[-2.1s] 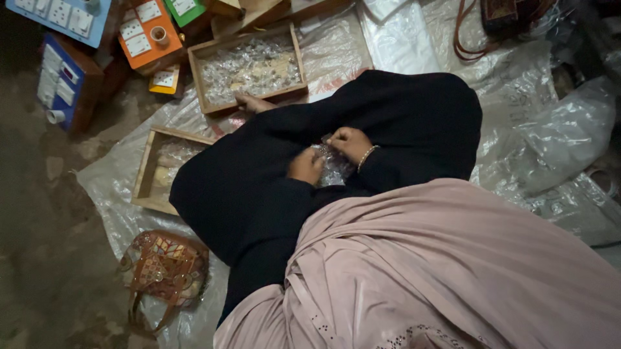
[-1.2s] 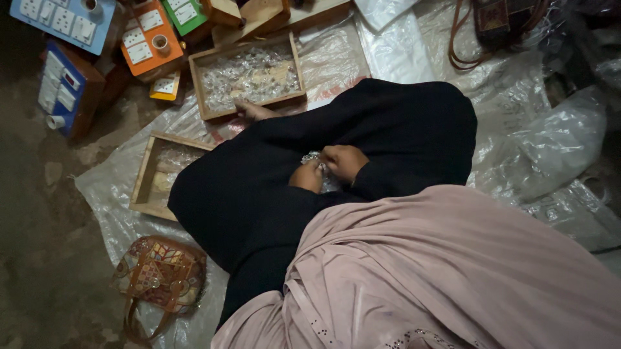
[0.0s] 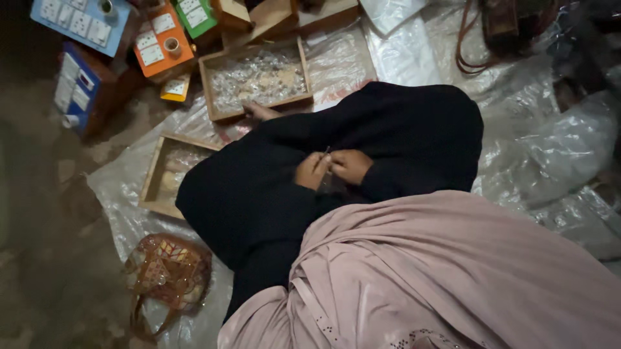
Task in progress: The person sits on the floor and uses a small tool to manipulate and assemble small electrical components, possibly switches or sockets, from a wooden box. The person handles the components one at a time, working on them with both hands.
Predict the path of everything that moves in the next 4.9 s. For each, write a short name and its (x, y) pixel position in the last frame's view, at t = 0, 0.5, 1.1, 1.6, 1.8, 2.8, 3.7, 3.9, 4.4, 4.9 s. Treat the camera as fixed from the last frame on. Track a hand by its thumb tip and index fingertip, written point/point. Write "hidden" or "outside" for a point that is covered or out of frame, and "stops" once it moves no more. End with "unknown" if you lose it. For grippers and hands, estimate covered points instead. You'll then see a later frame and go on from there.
thin metal hand tool: (324, 155) (323, 159) (309, 150) (311, 149) (313, 149) (314, 156) (306, 148) (310, 150) (313, 148) (293, 144)
left hand: (326, 158)/(326, 158) (326, 163)/(324, 161) (315, 160)/(321, 158) (321, 160)/(319, 156) (322, 158)/(319, 157) (322, 163)/(319, 155) (311, 162)/(313, 161) (313, 163)/(315, 162) (317, 160)/(316, 160) (305, 155)/(308, 151)
right hand: (329, 167)/(326, 161) (329, 167)/(328, 163) (330, 155)/(330, 151) (325, 155)/(325, 153) (326, 156)/(324, 153) (324, 163)/(321, 160) (327, 158)/(323, 153) (325, 163)/(324, 161) (322, 162)/(324, 160) (330, 167)/(328, 156)

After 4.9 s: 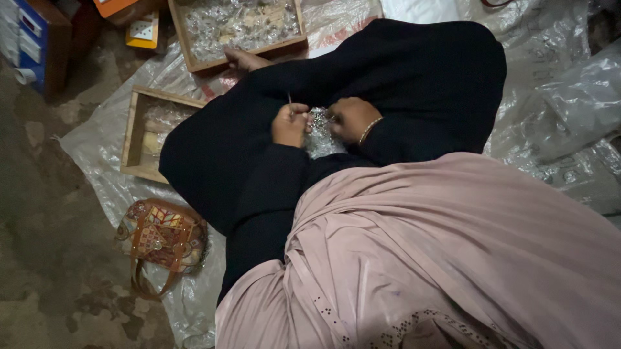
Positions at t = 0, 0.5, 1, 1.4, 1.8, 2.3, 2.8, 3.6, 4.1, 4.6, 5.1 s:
thin metal hand tool: (290, 101) (300, 104) (310, 106) (309, 109) (310, 109) (310, 110) (312, 111) (310, 111) (314, 114) hidden hidden
left hand: (304, 114)/(307, 109) (309, 114)/(312, 111) (317, 118)/(314, 115) (317, 118)/(316, 115) (318, 117)/(319, 116) (317, 117)/(315, 114) (318, 120)/(319, 117) (320, 118)/(315, 120) (321, 121)/(319, 118) (324, 121)/(325, 116) (324, 121)/(324, 120)
right hand: (331, 127)/(330, 115) (330, 113)/(331, 113) (330, 112)/(329, 107) (331, 112)/(328, 106) (331, 114)/(325, 109) (329, 113)/(329, 111) (326, 119)/(324, 117) (328, 116)/(329, 118) (328, 119)/(326, 117) (331, 104)/(333, 106) (329, 107)/(329, 104)

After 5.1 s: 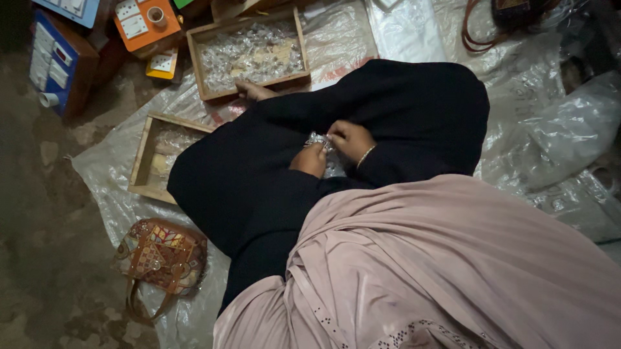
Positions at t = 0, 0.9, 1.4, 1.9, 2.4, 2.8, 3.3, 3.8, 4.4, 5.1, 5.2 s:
right hand: (329, 136)/(329, 134) (323, 140)/(324, 139) (326, 148)/(328, 148) (328, 150)/(327, 147) (329, 143)/(327, 143) (332, 133)/(330, 132) (327, 141)/(326, 139) (326, 144)/(324, 143) (325, 146)/(325, 147) stops

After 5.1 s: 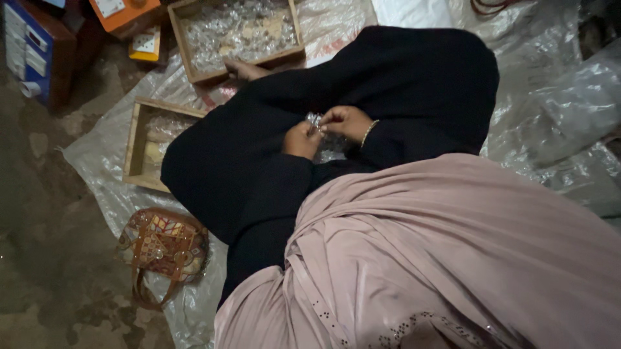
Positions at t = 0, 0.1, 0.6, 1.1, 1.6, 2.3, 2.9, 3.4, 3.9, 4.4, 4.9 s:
thin metal hand tool: (313, 127) (313, 127) (310, 124) (307, 118) (289, 111) (281, 108) (112, 133) (147, 133) (152, 127) (269, 105) (255, 79)
bunch of small clear plastic and metal parts: (330, 143) (330, 143) (330, 143) (330, 143) (330, 143) (330, 143) (330, 143) (330, 143) (330, 143) (330, 143) (320, 129)
left hand: (323, 132)/(319, 129) (323, 132)/(317, 126) (318, 132)/(316, 130) (314, 128)/(314, 130) (308, 123)/(303, 123) (294, 114)/(295, 119) (130, 132)/(134, 134) (165, 147)/(151, 139) (150, 138)/(146, 129) (250, 99)/(244, 84) (243, 85)/(235, 70)
right hand: (325, 128)/(323, 125) (325, 128)/(323, 124) (325, 127)/(320, 119) (324, 121)/(321, 118) (334, 105)/(331, 101) (330, 115)/(326, 107) (326, 124)/(322, 120) (325, 128)/(324, 124) (321, 124)/(319, 120) (337, 105)/(334, 80) (349, 55)/(346, 53)

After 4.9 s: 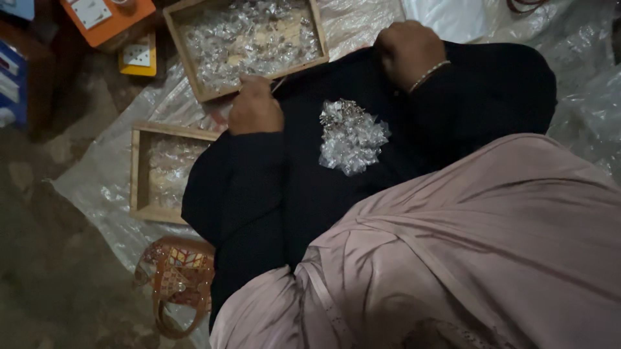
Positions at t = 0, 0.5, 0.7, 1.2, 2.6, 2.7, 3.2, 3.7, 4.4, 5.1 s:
thin metal hand tool: (278, 85) (290, 93) (296, 94) (323, 121) (321, 118) (323, 119) (323, 120) (321, 119) (318, 116) (313, 115)
bunch of small clear plastic and metal parts: (352, 137) (348, 148) (345, 155) stops
left hand: (264, 94)/(254, 77) (272, 98)/(257, 82) (288, 104)/(280, 89) (327, 128)/(321, 117) (321, 128)/(319, 126) (323, 130)/(320, 127) (327, 126)/(321, 125) (327, 125)/(325, 121) (330, 122)/(325, 122) (320, 120)/(316, 121)
right hand: (385, 51)/(382, 49) (346, 105)/(345, 100) (337, 126)/(322, 119) (343, 120)/(343, 116) (341, 112)/(344, 115) (341, 111)/(341, 114) (337, 121)/(335, 121) (342, 124)/(338, 119) (338, 121)/(337, 119) (336, 126)/(334, 118)

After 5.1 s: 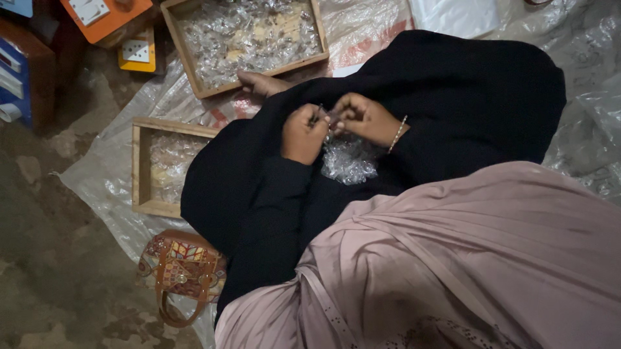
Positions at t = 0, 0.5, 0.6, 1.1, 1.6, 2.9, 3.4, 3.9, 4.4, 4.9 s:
thin metal hand tool: (317, 113) (328, 113) (326, 107) (339, 113) hidden hidden (338, 115) (331, 110) (325, 106) (330, 113)
left hand: (325, 119)/(321, 120) (331, 125)/(326, 117) (328, 124)/(326, 112) (333, 126)/(333, 114) (336, 124)/(333, 115) (287, 92)/(287, 90) (343, 122)/(330, 122) (360, 142)/(356, 139) (335, 120)/(330, 116) (336, 120)/(329, 121)
right hand: (341, 125)/(339, 116) (341, 125)/(338, 125) (344, 113)/(345, 114) (347, 100)/(345, 101) (338, 119)/(337, 114) (342, 141)/(337, 137) (348, 126)/(341, 122) (351, 120)/(344, 112) (342, 110)/(340, 107) (338, 116)/(336, 114)

